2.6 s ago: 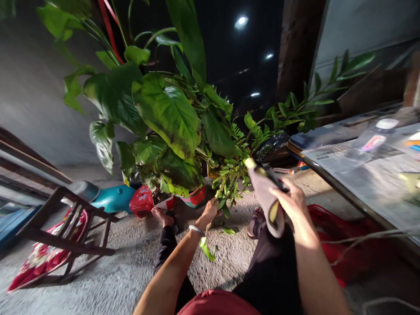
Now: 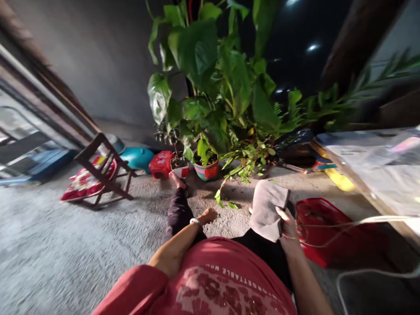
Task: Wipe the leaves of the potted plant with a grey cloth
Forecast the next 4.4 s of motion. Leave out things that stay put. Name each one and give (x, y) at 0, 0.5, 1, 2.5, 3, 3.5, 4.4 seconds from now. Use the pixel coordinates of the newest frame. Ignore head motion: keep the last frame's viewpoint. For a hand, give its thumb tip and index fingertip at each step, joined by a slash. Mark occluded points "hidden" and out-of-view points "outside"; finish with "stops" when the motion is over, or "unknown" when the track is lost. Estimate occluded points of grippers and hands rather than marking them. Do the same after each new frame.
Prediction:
grey cloth with yellow underside: hidden (262, 205) (259, 204) (256, 211) (228, 190) (205, 173) (207, 170)

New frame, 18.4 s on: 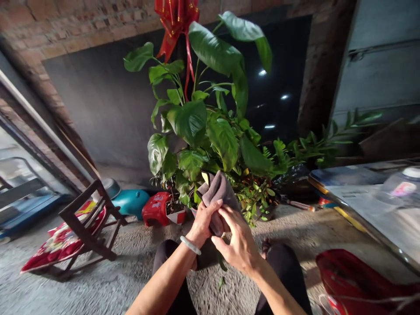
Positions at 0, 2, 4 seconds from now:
grey cloth with yellow underside: (219, 199) (251, 167) (258, 170)
left hand: (221, 199)/(217, 199) (258, 165)/(253, 152) (248, 178)/(254, 161)
right hand: (219, 231)/(216, 210) (264, 163)/(266, 164) unknown

